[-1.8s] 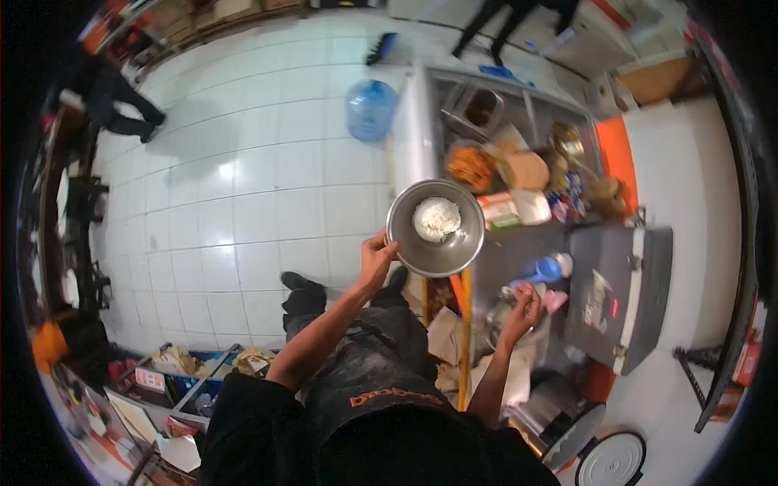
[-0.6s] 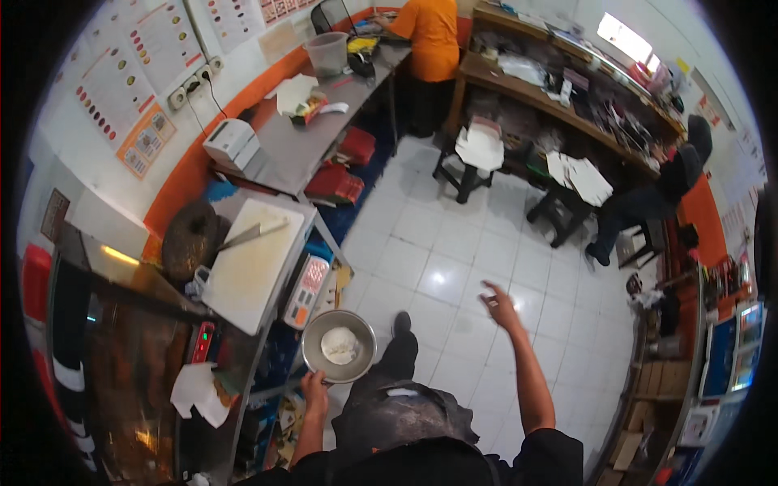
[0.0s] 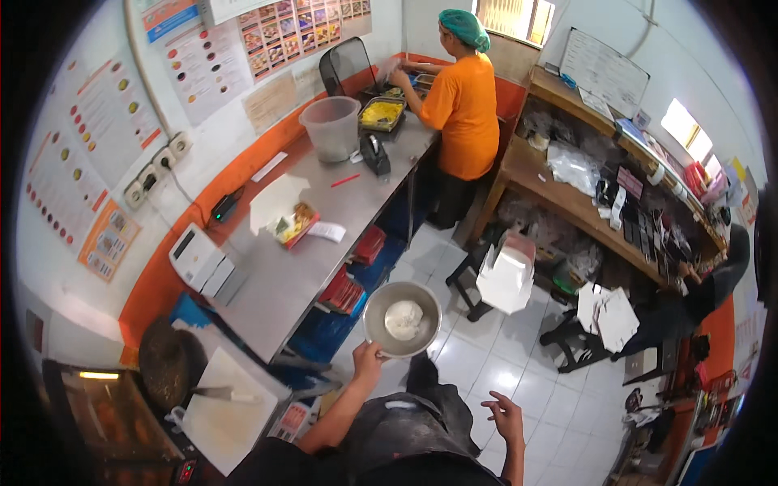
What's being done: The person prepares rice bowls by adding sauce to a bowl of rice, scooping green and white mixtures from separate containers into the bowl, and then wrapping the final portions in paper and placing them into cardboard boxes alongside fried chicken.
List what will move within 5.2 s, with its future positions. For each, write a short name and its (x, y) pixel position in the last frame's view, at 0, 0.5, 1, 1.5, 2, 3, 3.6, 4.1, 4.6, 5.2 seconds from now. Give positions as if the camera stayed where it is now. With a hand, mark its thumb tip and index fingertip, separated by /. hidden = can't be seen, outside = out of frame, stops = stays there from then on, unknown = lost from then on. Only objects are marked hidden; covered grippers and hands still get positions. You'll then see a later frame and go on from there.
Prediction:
steel bowl of rice: (402, 320) (393, 200) (396, 126) (410, 125) (418, 122) stops
left hand: (380, 344)/(383, 341) (374, 233)/(376, 229) (375, 152)/(378, 150) (372, 137)/(373, 143) (366, 112)/(368, 118) (370, 120)/(371, 117) (367, 104)/(364, 101) (359, 137)/(358, 133) (414, 183)/(417, 182) (488, 268)/(488, 261)
right hand: (490, 403)/(490, 391) (434, 197)/(432, 196) (418, 136)/(414, 138) (425, 146)/(423, 146) (430, 141)/(434, 141) (429, 140)/(435, 142) (427, 147)/(424, 155) (420, 179)/(417, 179) (452, 221)/(447, 214) (524, 309)/(521, 305)

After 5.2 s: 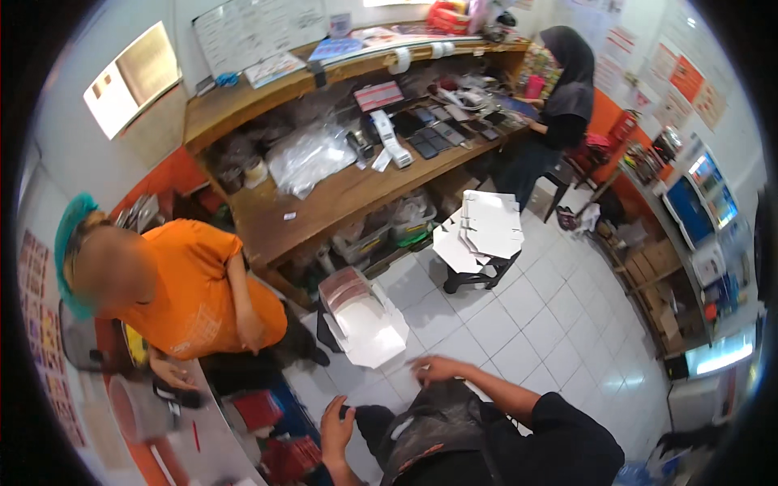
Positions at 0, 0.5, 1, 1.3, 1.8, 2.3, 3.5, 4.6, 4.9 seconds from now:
large steel pan lid: (151, 212) (151, 212) (151, 212) (151, 212) (151, 212) (151, 212) (148, 190) (144, 206) (144, 206)
small steel pan lid: (142, 206) (142, 206) (142, 206) (142, 206) (142, 206) (142, 206) (142, 206) (139, 189) (140, 201)
left hand: (352, 412)/(344, 400) (429, 448)/(418, 444) (495, 472)/(486, 470) (496, 477)/(492, 477) outside (190, 402)/(190, 398) (173, 338)/(177, 341) (177, 330)/(178, 333) (177, 324)/(176, 327)
right hand: (418, 376)/(411, 367) (529, 377)/(523, 368) (527, 331)/(520, 325) (464, 297)/(454, 296) (325, 347)/(320, 345) (256, 281)/(253, 278) (159, 190)/(155, 190) (147, 184)/(145, 187) (149, 198)/(147, 201)

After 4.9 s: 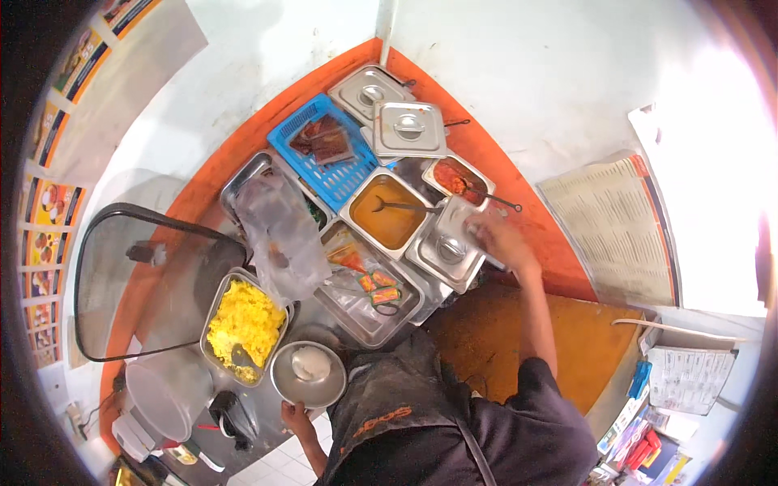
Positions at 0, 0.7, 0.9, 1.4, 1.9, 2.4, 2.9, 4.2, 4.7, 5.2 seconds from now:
steel bowl of rice: (308, 374) (325, 361) (350, 340) (413, 243) (455, 190) (464, 192) (439, 218) (304, 485) outside outside
small steel pan lid: (470, 231) (469, 252) (469, 252) (469, 252) (469, 252) (469, 252) (469, 252) hidden hidden hidden
dark sauce ladle: (489, 196) (489, 185) (475, 199) (485, 199) (512, 193) (484, 216) (524, 178) hidden hidden hidden
left hand: (299, 402)/(295, 404) (313, 395)/(306, 383) (335, 379)/(325, 365) (380, 297)/(372, 284) (422, 236)/(419, 230) (425, 236)/(422, 227) (405, 270)/(400, 257) (342, 479)/(333, 477) outside outside
right hand: (480, 231)/(472, 221) (511, 187)/(501, 189) (490, 200)/(485, 198) (521, 200)/(510, 198) (561, 201)/(548, 197) (516, 245)/(519, 234) (557, 194)/(549, 189) (454, 168)/(453, 154) (266, 472)/(251, 470) outside

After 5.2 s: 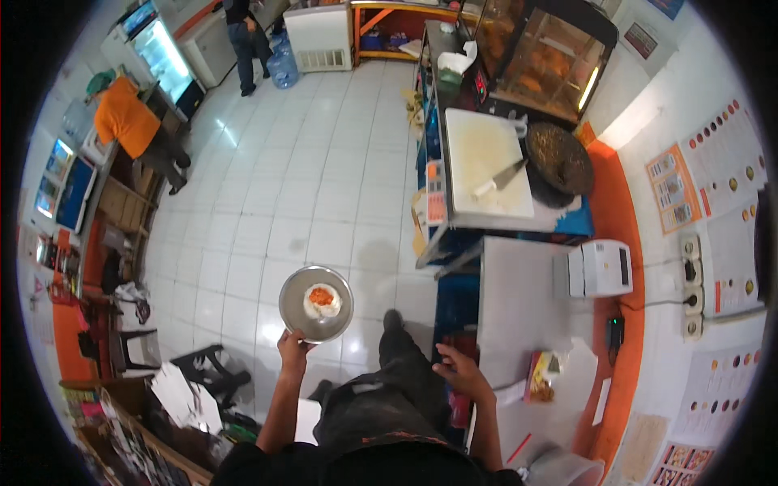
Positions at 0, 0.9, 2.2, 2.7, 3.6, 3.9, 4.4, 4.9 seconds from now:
steel bowl of rice: (316, 304) (318, 28) outside outside stops
jar of green powder: hidden hidden hidden hidden (435, 56) (425, 37) outside outside
round jar lid: hidden hidden hidden hidden (430, 68) (424, 43) (406, 8) hidden
left hand: (301, 334)/(302, 325) (298, 63)/(299, 63) (347, 10)/(347, 8) (351, 3)/(352, 6) (439, 50)/(439, 56) (424, 36)/(427, 38) outside/(406, 1) outside
right hand: (435, 366)/(441, 347) (405, 130)/(408, 127) (424, 63)/(431, 70) (423, 57)/(432, 62) (428, 56)/(433, 59) (415, 57)/(417, 61) outside outside

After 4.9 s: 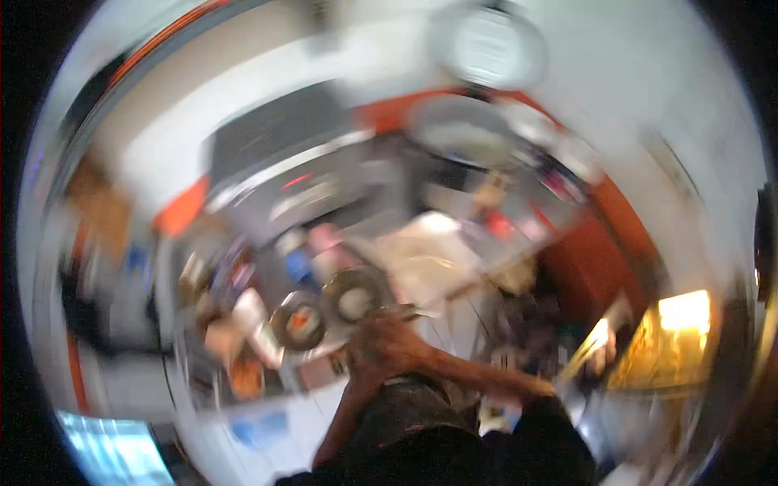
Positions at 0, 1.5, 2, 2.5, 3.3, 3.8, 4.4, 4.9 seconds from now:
jar of green powder: (374, 343) hidden hidden outside (411, 467) (406, 361) (371, 319) (320, 353)
long green utensil: hidden hidden outside outside outside (464, 350) (407, 288) (379, 285)
left hand: (373, 349)/(373, 332) (478, 484)/(468, 478) outside outside (376, 463)/(408, 446) (374, 356)/(396, 338) (340, 325)/(351, 304) (289, 362)/(304, 342)
right hand: (371, 366)/(357, 339) outside outside outside outside (484, 339)/(476, 339) (415, 270)/(412, 277) (392, 270)/(388, 276)

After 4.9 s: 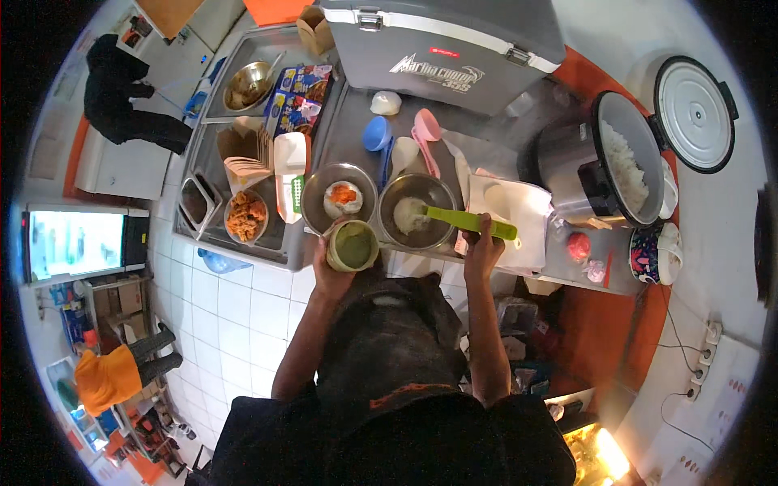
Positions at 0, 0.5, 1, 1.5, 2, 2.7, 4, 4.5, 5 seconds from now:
jar of green powder: (354, 245) (334, 236) (341, 222) (380, 212) (421, 209) (472, 243) (438, 242) (432, 242) (445, 280)
long green utensil: (463, 220) (461, 226) (466, 218) (473, 225) (451, 264) (569, 282) (567, 261) stops
left hand: (314, 235)/(344, 220) (297, 227)/(332, 217) (315, 214)/(342, 201) (358, 204)/(381, 193) (398, 187)/(432, 195) (461, 221)/(493, 226) (430, 230)/(457, 226) (435, 231)/(460, 235) (449, 264)/(471, 274)
right hand: (489, 217)/(478, 218) (480, 226)/(475, 227) (481, 218)/(478, 218) (503, 229)/(498, 227) (448, 289)/(453, 268) (576, 292)/(570, 290) (510, 304)/(509, 303) (401, 375)/(400, 376) (469, 437)/(476, 440)

